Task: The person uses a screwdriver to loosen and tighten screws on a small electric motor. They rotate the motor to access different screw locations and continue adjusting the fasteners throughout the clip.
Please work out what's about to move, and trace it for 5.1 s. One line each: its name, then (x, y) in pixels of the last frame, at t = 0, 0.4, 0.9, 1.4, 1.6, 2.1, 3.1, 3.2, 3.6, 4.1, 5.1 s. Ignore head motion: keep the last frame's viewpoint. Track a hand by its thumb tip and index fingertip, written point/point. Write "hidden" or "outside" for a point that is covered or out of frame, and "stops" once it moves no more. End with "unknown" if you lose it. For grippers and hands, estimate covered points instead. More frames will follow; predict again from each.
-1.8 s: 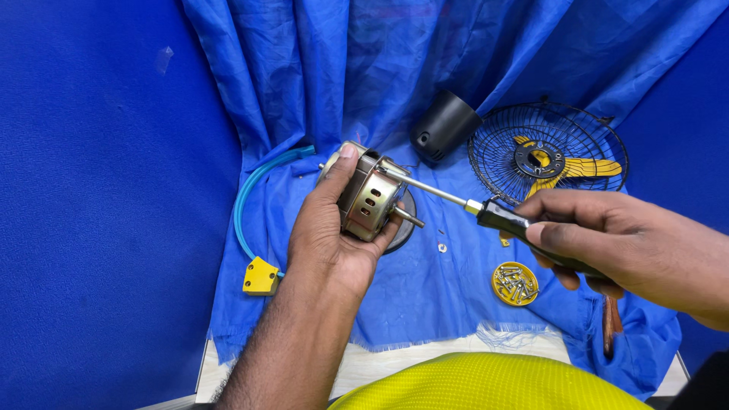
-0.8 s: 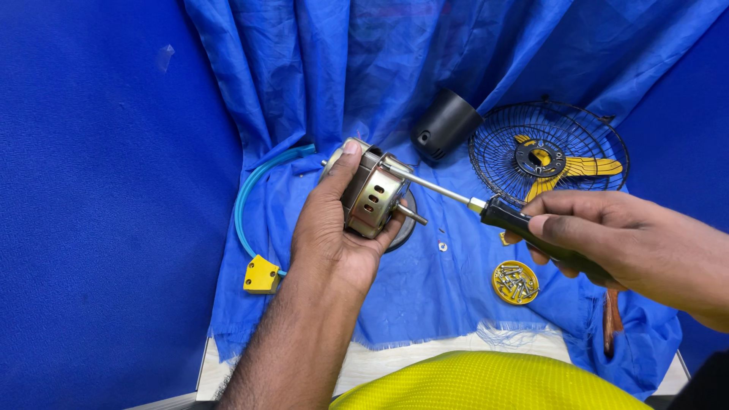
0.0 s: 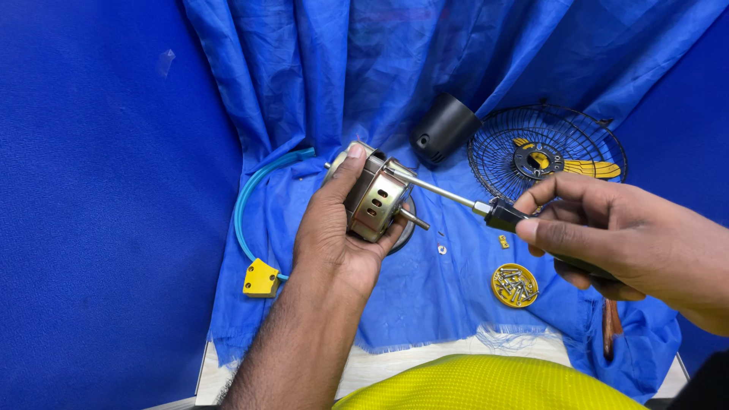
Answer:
right hand: (528, 226)/(536, 229) (523, 239)/(536, 235) (523, 239)/(526, 227) (522, 226)/(525, 244) (519, 240)/(528, 232) (521, 242)/(522, 231) (515, 249)/(525, 228) (526, 237)/(524, 227) (519, 248)/(526, 228) (518, 244)/(524, 240) (521, 243)/(525, 244)

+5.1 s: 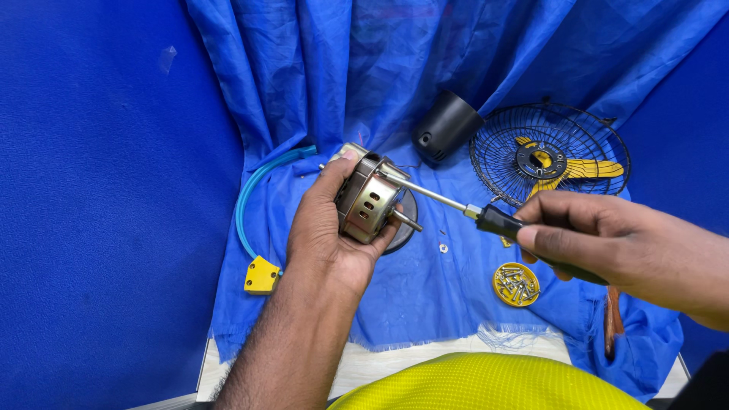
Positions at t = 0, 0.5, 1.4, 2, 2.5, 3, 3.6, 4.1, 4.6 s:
right hand: (523, 242)/(527, 242) (528, 220)/(535, 250) (519, 227)/(528, 248) (519, 222)/(527, 251) (516, 226)/(522, 253) (520, 228)/(522, 250) (519, 230)/(519, 248) (523, 230)/(528, 243) (519, 225)/(530, 251)

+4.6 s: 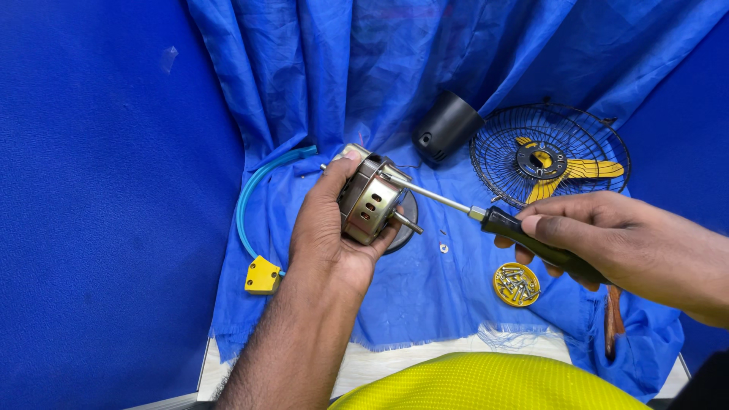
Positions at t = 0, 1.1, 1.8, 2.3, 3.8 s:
small metal electric motor: (368, 196) (375, 191) (375, 179) stops
black-handled screwdriver: (500, 223) (511, 209) (509, 216) (510, 214) (512, 222)
left hand: (353, 157)/(356, 163) (359, 152)/(359, 159) (357, 141)/(361, 145) (356, 140)/(361, 145) (355, 146)/(360, 150)
right hand: (521, 225)/(532, 251) (526, 213)/(524, 224) (529, 210)/(527, 236) (531, 208)/(531, 237) (528, 210)/(529, 252)

